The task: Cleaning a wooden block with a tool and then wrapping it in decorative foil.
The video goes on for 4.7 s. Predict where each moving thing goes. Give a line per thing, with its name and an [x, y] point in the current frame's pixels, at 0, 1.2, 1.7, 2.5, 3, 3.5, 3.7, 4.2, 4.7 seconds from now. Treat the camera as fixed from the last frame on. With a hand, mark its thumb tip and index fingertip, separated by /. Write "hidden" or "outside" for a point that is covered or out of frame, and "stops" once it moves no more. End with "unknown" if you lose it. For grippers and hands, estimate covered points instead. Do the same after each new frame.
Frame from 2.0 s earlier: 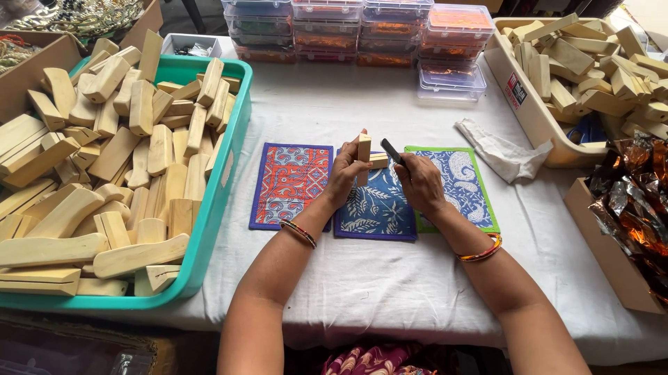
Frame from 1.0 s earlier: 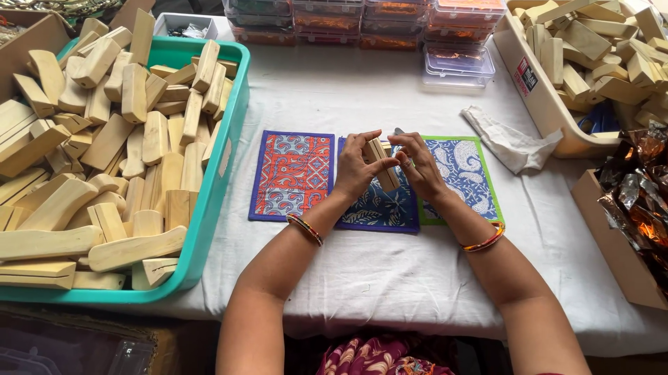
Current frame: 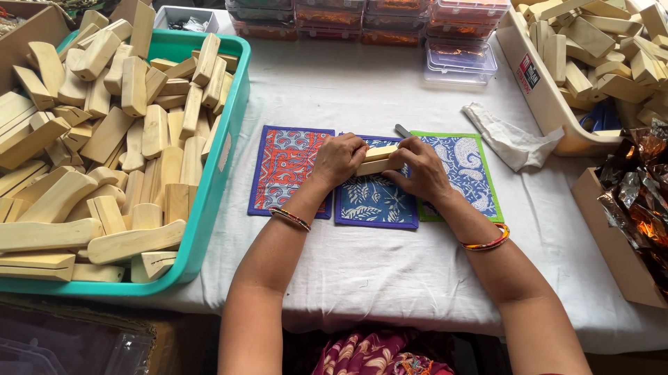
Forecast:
slotted pale wooden block: [378, 166] [381, 155] [385, 152] [389, 165] stops
slotted pale wooden block: [379, 153] hidden hidden [392, 156] stops
left hand: [366, 146]/[363, 150] [378, 166]/[375, 149] [378, 164]/[374, 145] [450, 180]/[447, 157] outside outside outside outside [649, 226]/[652, 222]
right hand: [386, 176]/[394, 162] [385, 165]/[388, 131] [453, 144]/[469, 115] outside outside outside outside outside outside

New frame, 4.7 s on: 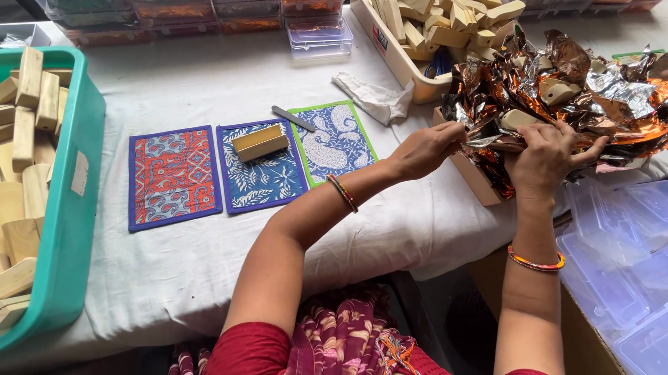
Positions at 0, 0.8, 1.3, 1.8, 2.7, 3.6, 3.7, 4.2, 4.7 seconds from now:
slotted pale wooden block: [263, 147] [263, 147] [257, 144] [300, 114] [260, 151] [247, 161] [247, 158] [246, 157] [253, 151]
copper and silver foil sheet: [491, 141] [287, 84] [225, 99] [210, 98] [235, 130] [239, 135] [240, 136] [241, 136] [241, 127]
left hand: [460, 145]/[461, 141] [240, 56]/[239, 56] [196, 126]/[195, 127] [210, 136]/[212, 137] [246, 173]/[241, 168] [251, 186]/[230, 124] [245, 175]/[238, 132] [242, 171]/[242, 147] [249, 177]/[243, 153]
right hand: [530, 140]/[519, 136] [451, 128]/[461, 115] [267, 161]/[249, 120] [298, 131]/[309, 117] [267, 165]/[262, 141] [255, 174]/[246, 150] [255, 174]/[246, 147] [263, 197]/[264, 164] [259, 155]/[266, 151]

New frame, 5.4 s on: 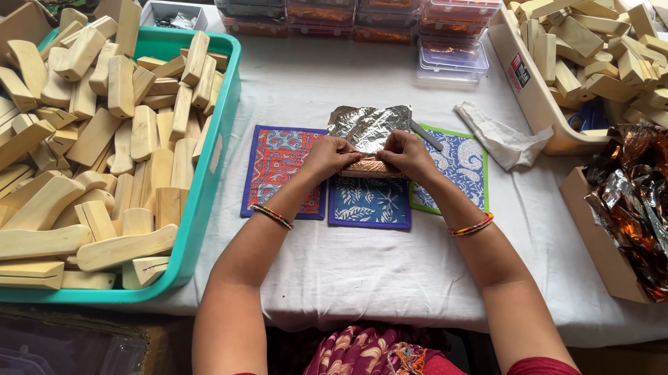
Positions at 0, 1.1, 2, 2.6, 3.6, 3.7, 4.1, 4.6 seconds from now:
left hand: [363, 158]/[354, 158] [356, 154]/[357, 145] [363, 173]/[355, 165] [358, 178]/[365, 161] [355, 177]/[366, 157] [355, 175]/[364, 154] [363, 170]/[357, 156] [361, 160]/[351, 160]
right hand: [377, 153]/[387, 153] [366, 172]/[359, 157] [370, 178]/[358, 149] [369, 175]/[362, 146] [372, 161]/[374, 159] [376, 159]/[378, 160] [385, 143]/[379, 146] [374, 165]/[377, 157]

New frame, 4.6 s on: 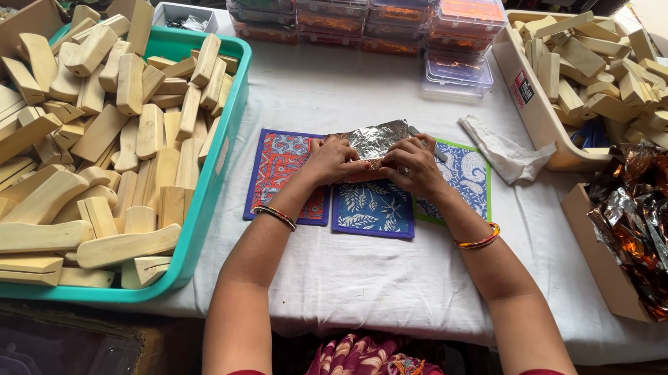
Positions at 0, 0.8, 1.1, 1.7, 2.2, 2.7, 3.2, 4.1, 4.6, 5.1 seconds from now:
copper and silver foil sheet: [373, 149] [376, 151] [375, 152] [375, 159] [371, 163] [376, 158] [380, 156] [374, 159] stops
left hand: [368, 166]/[358, 165] [372, 179]/[367, 161] [368, 177]/[364, 160] [368, 174]/[365, 164] [365, 155]/[356, 152] [366, 173]/[367, 144] [358, 160]/[371, 138] [363, 153]/[365, 153] stops
right hand: [380, 171]/[384, 164] [384, 162]/[379, 161] [396, 151]/[381, 154] [380, 180]/[381, 165] [385, 163]/[383, 162] [381, 168]/[379, 152] [383, 166]/[382, 146] [384, 164]/[380, 156] [384, 162]/[383, 160] [378, 171]/[375, 157]

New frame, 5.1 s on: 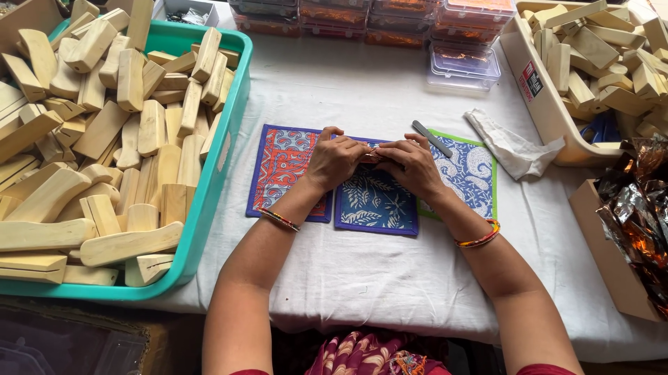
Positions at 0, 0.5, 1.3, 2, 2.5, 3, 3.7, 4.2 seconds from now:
copper and silver foil sheet: [373, 156] [372, 157] [379, 152] [385, 152] [390, 147] [376, 147] [373, 147] [379, 147]
left hand: [368, 150]/[367, 150] [367, 152]/[362, 151] [371, 152]/[373, 144] [370, 152]/[371, 139] [378, 166]/[371, 141] [375, 164]/[366, 137] [375, 157]/[393, 144] [379, 160]/[396, 144]
right hand: [380, 165]/[377, 152] [380, 162]/[377, 152] [383, 157]/[385, 148] [383, 161]/[394, 149] [402, 145]/[425, 120] [390, 161]/[392, 144] [399, 154]/[396, 151] [401, 146]/[401, 142]

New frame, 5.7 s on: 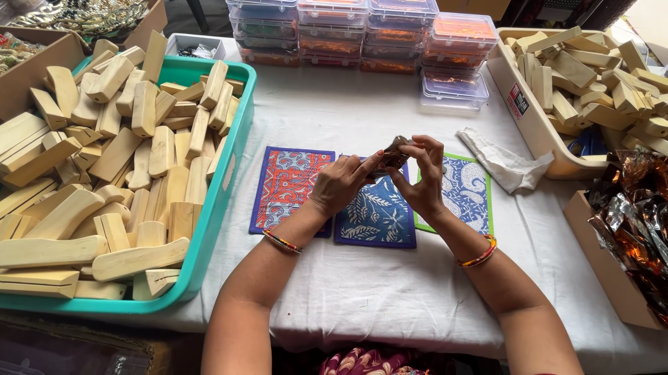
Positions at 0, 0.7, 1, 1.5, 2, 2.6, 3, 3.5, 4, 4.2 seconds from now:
copper and silver foil sheet: [386, 159] [382, 163] [375, 164] [379, 163] [372, 167] [367, 162] [358, 163] [351, 155] [356, 154] [362, 159]
left hand: [374, 181]/[380, 151] [369, 174]/[377, 151] [370, 175]/[377, 147] [370, 177]/[381, 161] [372, 176]/[387, 161] [371, 174]/[384, 159] [364, 166]/[352, 136] [341, 145]/[329, 133] [345, 147]/[336, 133] [354, 153]/[345, 134]
right hand: [391, 167]/[405, 149] [390, 166]/[410, 141] [386, 174]/[384, 167] [393, 168]/[392, 159] [391, 166]/[388, 163] [380, 176]/[381, 170] [371, 184]/[375, 168] [374, 188]/[374, 183] [365, 201]/[378, 171] [383, 181]/[387, 169]

